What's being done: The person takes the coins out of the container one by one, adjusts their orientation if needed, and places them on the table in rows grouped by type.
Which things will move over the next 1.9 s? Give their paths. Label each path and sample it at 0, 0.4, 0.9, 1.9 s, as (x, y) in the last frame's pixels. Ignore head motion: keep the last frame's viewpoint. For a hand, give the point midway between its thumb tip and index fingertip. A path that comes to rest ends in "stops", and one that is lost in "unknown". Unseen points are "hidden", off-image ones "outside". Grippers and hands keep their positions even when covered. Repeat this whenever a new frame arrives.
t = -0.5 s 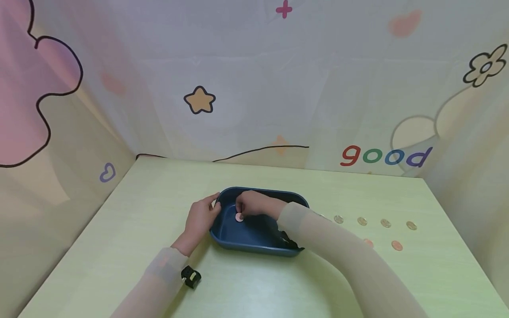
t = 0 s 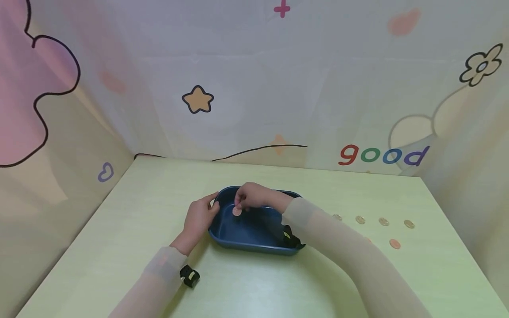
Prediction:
copper-colored coin: (237, 211) (238, 202) (250, 196) (336, 215)
right hand: (242, 205) (244, 197) (255, 190) (331, 210)

